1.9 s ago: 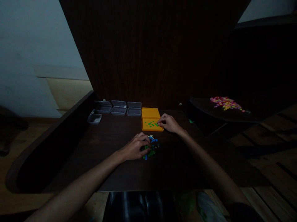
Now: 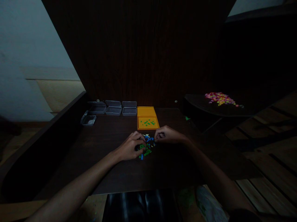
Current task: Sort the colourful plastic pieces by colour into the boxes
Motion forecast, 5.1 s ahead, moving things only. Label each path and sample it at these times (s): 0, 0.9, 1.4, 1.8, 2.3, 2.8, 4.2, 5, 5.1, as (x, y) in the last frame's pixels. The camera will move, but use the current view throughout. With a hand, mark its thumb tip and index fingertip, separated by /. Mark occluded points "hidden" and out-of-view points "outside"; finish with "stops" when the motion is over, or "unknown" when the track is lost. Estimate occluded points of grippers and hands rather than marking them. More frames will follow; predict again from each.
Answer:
small green plastic piece: (155, 139) (151, 120) (151, 121) (151, 121) (151, 121) (151, 121) hidden hidden hidden
small green plastic piece: hidden hidden hidden (143, 136) (142, 135) (143, 135) (143, 120) hidden hidden
left hand: (145, 149)/(146, 148) (146, 149)/(146, 149) (146, 148)/(147, 149) (144, 136)/(144, 139) (142, 135)/(142, 138) (142, 134)/(141, 138) (141, 143)/(141, 144) (140, 132)/(139, 135) (139, 130)/(138, 134)
right hand: (156, 141)/(156, 141) (153, 120)/(152, 121) (154, 120)/(152, 121) (151, 129)/(148, 128) (143, 139)/(143, 134) (144, 138)/(143, 135) (145, 121)/(143, 120) (145, 131)/(143, 131) (142, 135)/(140, 132)

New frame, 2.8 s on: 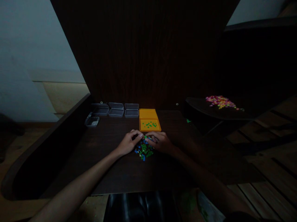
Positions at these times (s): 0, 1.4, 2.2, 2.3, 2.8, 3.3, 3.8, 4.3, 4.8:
small green plastic piece: (145, 137) (145, 122) hidden hidden hidden hidden hidden hidden hidden
small green plastic piece: hidden hidden (140, 133) (140, 133) (141, 134) (141, 134) (142, 133) (143, 126) (143, 125)
left hand: (144, 135)/(143, 139) (143, 145)/(143, 145) (142, 133)/(141, 137) (141, 132)/(140, 136) (142, 133)/(141, 137) (142, 132)/(141, 137) (139, 131)/(140, 134) (139, 135)/(140, 136) (139, 135)/(140, 136)
right hand: (146, 139)/(145, 137) (147, 123)/(145, 122) (147, 133)/(145, 132) (145, 137)/(142, 134) (142, 137)/(140, 136) (143, 137)/(141, 136) (145, 133)/(144, 134) (144, 126)/(143, 126) (144, 124)/(143, 125)

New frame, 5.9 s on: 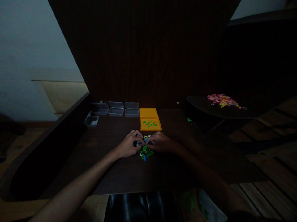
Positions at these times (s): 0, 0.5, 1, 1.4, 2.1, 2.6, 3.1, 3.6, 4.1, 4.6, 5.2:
small green plastic piece: hidden hidden (145, 138) (145, 137) (144, 135) (145, 135) (148, 132) (155, 126) (154, 126) hidden hidden
left hand: (142, 145)/(145, 146) (142, 146)/(146, 146) (145, 143)/(145, 141) (145, 140)/(144, 140) (143, 137)/(144, 135) (143, 137)/(144, 135) (143, 137)/(146, 133) (143, 139)/(146, 137) (142, 139)/(146, 137) (141, 142)/(146, 140) (141, 146)/(145, 147)
right hand: (149, 147)/(146, 147) (149, 148)/(147, 147) (147, 142)/(146, 141) (148, 139)/(146, 139) (146, 139)/(144, 135) (147, 138)/(144, 137) (150, 133)/(148, 132) (156, 126)/(155, 126) (156, 126)/(154, 126) (152, 146)/(150, 145) (150, 148)/(148, 147)

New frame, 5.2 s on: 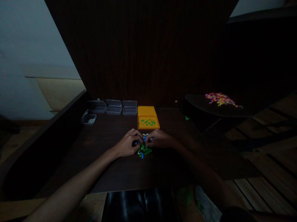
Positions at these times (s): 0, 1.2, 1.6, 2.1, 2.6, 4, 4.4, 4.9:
small green plastic piece: hidden hidden hidden hidden hidden (146, 144) (148, 133) (152, 119)
right hand: (148, 146)/(146, 145) (148, 146)/(145, 145) (149, 146)/(146, 146) (148, 147)/(145, 147) (148, 147)/(145, 147) (149, 148)/(147, 146) (150, 135)/(149, 135) (154, 119)/(153, 119)

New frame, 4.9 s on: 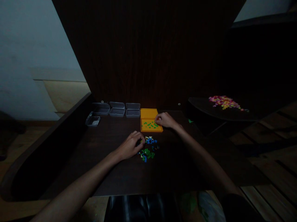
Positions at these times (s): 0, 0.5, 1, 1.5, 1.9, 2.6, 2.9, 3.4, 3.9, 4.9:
small green plastic piece: hidden (143, 136) (144, 135) (145, 136) (151, 127) (150, 122) hidden hidden hidden hidden
left hand: (144, 142)/(144, 144) (142, 137)/(143, 139) (142, 137)/(143, 138) (142, 137)/(144, 138) (140, 138)/(145, 136) (143, 141)/(147, 136) (142, 143)/(147, 136) (140, 141)/(146, 136) (136, 141)/(145, 138) (136, 141)/(144, 141)
right hand: (157, 122)/(155, 122) (156, 123)/(153, 122) (147, 138)/(145, 136) (148, 138)/(147, 138) (152, 127)/(151, 128) (151, 121)/(150, 122) (153, 125)/(151, 126) (154, 142)/(149, 141) (155, 141)/(149, 140) (156, 148)/(153, 148)

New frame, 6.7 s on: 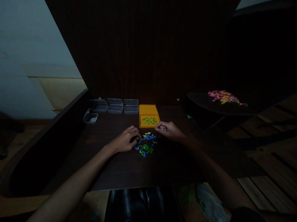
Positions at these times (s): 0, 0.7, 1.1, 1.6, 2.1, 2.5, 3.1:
small green plastic piece: (155, 129) (156, 118) stops
left hand: (137, 140)/(141, 140) (137, 140)/(139, 140) (138, 140)/(138, 142) (134, 132)/(134, 133) (135, 135)/(136, 136) stops
right hand: (156, 130)/(156, 131) (158, 117)/(157, 118) (160, 117)/(157, 118) (154, 142)/(151, 142) (153, 152)/(150, 149) (152, 153)/(151, 150) (154, 149)/(153, 144)

